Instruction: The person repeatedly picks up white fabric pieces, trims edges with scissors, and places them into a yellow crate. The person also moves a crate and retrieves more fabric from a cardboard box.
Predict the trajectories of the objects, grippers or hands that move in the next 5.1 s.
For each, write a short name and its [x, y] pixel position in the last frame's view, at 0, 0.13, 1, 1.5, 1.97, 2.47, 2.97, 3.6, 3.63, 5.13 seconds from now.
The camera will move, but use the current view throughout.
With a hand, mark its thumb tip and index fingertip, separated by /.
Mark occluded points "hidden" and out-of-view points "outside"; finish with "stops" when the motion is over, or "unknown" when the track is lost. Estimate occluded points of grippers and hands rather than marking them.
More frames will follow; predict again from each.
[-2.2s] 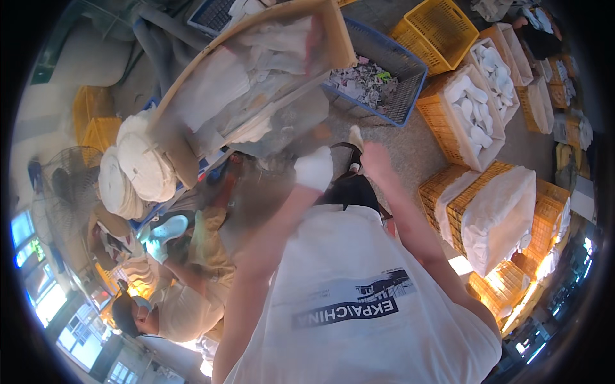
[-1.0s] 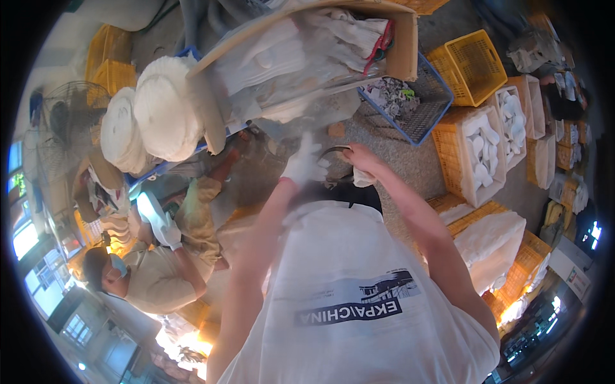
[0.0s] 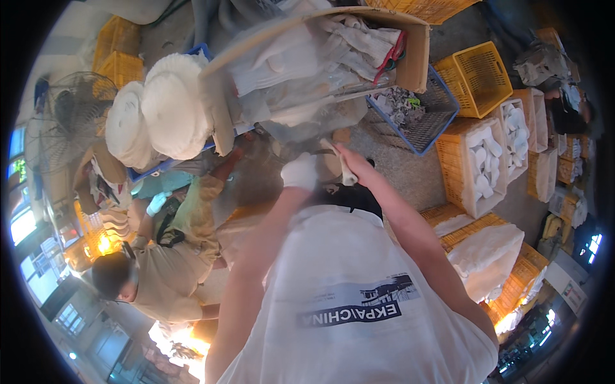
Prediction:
dark glossy ring-shaped piece: [327, 165] [328, 164] [332, 164] [313, 152] [302, 140] [299, 145] [292, 138] [296, 137] [293, 137] [292, 140]
beige cloth rag: [344, 168] [348, 161] [341, 178] [326, 168] [320, 164] [308, 161] [299, 151] [309, 157] [308, 156] [295, 152]
left hand: [315, 161]/[310, 162] [314, 161]/[309, 162] [320, 167]/[319, 167] [308, 153]/[303, 153] [292, 143]/[293, 141] [289, 145]/[288, 145] [292, 134]/[286, 132] [288, 133]/[286, 133] [289, 134]/[286, 134] [284, 137]/[283, 136]
right hand: [337, 149]/[334, 151] [348, 143]/[336, 148] [341, 172]/[345, 164] [321, 154]/[324, 151] [310, 141]/[311, 142] [304, 145]/[305, 148] [299, 134]/[299, 133] [307, 133]/[310, 134] [306, 133]/[308, 134] [301, 145]/[302, 133]

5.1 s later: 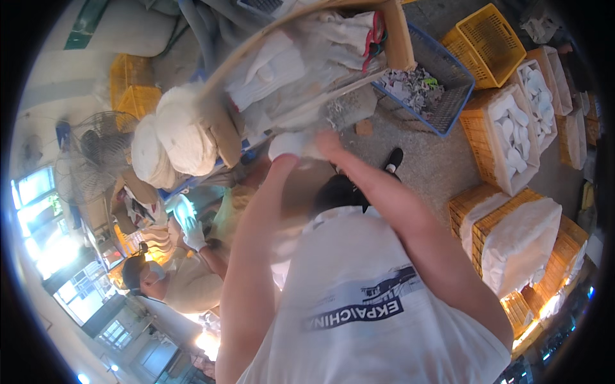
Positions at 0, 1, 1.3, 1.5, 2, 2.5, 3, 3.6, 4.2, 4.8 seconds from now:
beige cloth rag: [314, 153] hidden hidden hidden [341, 165] [327, 153] [322, 144] [313, 144] [332, 152] [351, 161]
left hand: [298, 140]/[298, 139] [303, 135]/[303, 132] [309, 132]/[309, 131] [321, 125]/[319, 125] [318, 147]/[310, 148] [305, 138]/[305, 138] [303, 137]/[302, 136] [298, 139]/[295, 136] [305, 134]/[302, 135] [324, 129]/[319, 128]
right hand: [319, 145]/[318, 133] [314, 129]/[315, 128] [318, 127]/[322, 125] [326, 123]/[329, 120] [325, 138]/[328, 139] [320, 130]/[323, 129] [320, 134]/[322, 132] [316, 139]/[316, 136] [316, 129]/[316, 126] [325, 122]/[328, 120]

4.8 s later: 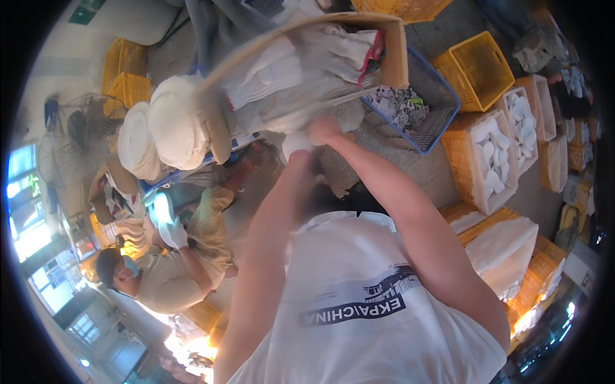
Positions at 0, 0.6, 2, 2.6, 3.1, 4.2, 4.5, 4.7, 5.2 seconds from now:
beige cloth rag: [333, 171] [330, 171] [287, 155] [302, 165] [314, 175] [320, 174] [322, 172] [319, 171] [300, 165]
left hand: [311, 137]/[305, 136] [311, 142]/[310, 140] [278, 143]/[277, 144] [277, 146]/[276, 146] [283, 149]/[281, 147] [290, 140]/[290, 140] [292, 139]/[292, 141] [301, 139]/[294, 140] [287, 150]/[284, 151]
right hand: [312, 130]/[315, 129] [317, 133]/[321, 130] [290, 152]/[291, 148] [288, 146]/[291, 145] [294, 147]/[300, 145] [304, 141]/[310, 141] [305, 139]/[310, 140] [306, 140]/[311, 140] [302, 150]/[304, 151]

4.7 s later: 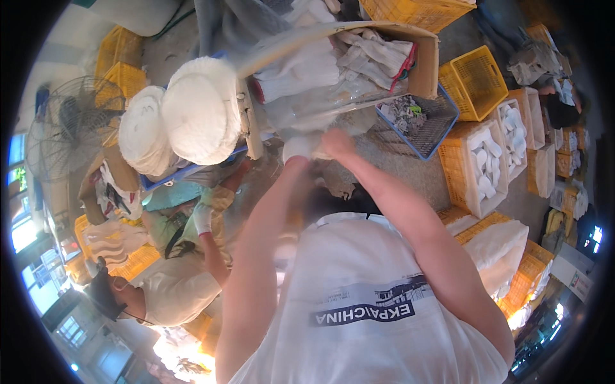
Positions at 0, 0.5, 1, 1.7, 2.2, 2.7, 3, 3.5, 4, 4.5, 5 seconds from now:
dark glossy ring-shaped piece: hidden hidden hidden hidden hidden hidden [328, 143] [318, 144] [313, 141] [314, 146] [315, 151]
beige cloth rag: [334, 173] [312, 166] [303, 159] [322, 168] [336, 174] [345, 170] [346, 177] [339, 176] [329, 166] stops
left hand: [317, 140]/[308, 141] [300, 150]/[296, 152] [298, 144]/[292, 142] [301, 146]/[299, 144] [301, 145]/[299, 145] [320, 136]/[319, 138] [323, 146]/[320, 144] [313, 145]/[312, 144] [306, 147]/[303, 144] [308, 141]/[304, 140] [314, 153]/[309, 152]
right hand: [324, 141]/[327, 142] [314, 152]/[316, 152] [313, 152]/[312, 144] [315, 143]/[315, 142] [318, 140]/[318, 141] [329, 130]/[330, 132] [334, 139]/[335, 138] [328, 138]/[330, 138] [318, 139]/[319, 139] [320, 135]/[317, 138] [319, 144]/[322, 144]

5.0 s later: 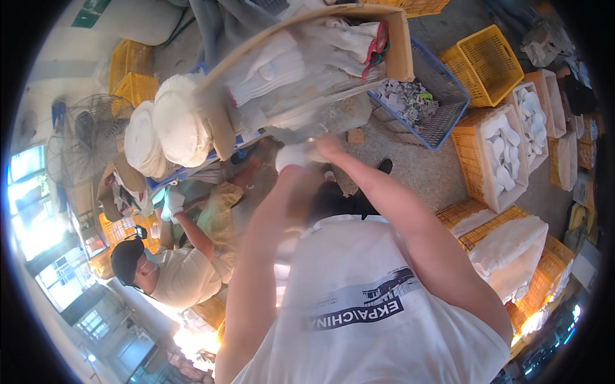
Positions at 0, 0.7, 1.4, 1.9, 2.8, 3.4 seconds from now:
dark glossy ring-shaped piece: [309, 146] hidden hidden [312, 138] [316, 143] [324, 142]
beige cloth rag: [325, 163] [331, 164] [337, 164] [339, 169] stops
left hand: [305, 148]/[302, 147] [290, 138]/[287, 138] [306, 136]/[304, 135] [308, 145]/[304, 145] [316, 147]/[309, 134] [312, 148]/[299, 142]
right hand: [314, 139]/[318, 138] [307, 148]/[305, 140] [316, 126]/[316, 126] [316, 134]/[321, 134] [324, 142]/[330, 144] [331, 143]/[334, 144]

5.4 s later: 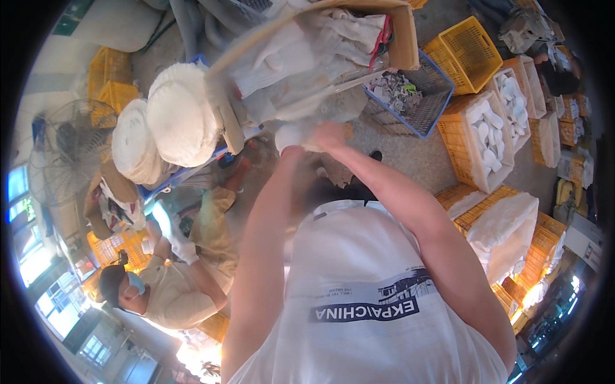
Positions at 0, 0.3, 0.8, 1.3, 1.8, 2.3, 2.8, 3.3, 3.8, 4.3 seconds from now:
dark glossy ring-shaped piece: [307, 134] [307, 137] [305, 131] [295, 135] [296, 133] [304, 130] [313, 127] [322, 124] [320, 126] hidden
beige cloth rag: [332, 165] [323, 163] [320, 159] [295, 152] [299, 148] [330, 161] [343, 157] [339, 156] stops
left hand: [298, 127]/[298, 128] [296, 133]/[296, 132] [296, 132]/[292, 131] [289, 129]/[285, 128] [284, 130]/[283, 131] [291, 132]/[291, 133] [300, 124]/[299, 128] [312, 124]/[310, 123] stops
right hand: [315, 132]/[320, 133] [315, 139]/[319, 138] [312, 136]/[318, 136] [305, 148]/[304, 145] [306, 139]/[306, 140] [317, 131]/[316, 131] [325, 124]/[326, 123] [325, 118]/[329, 119] [327, 121]/[329, 121] [322, 122]/[326, 124]

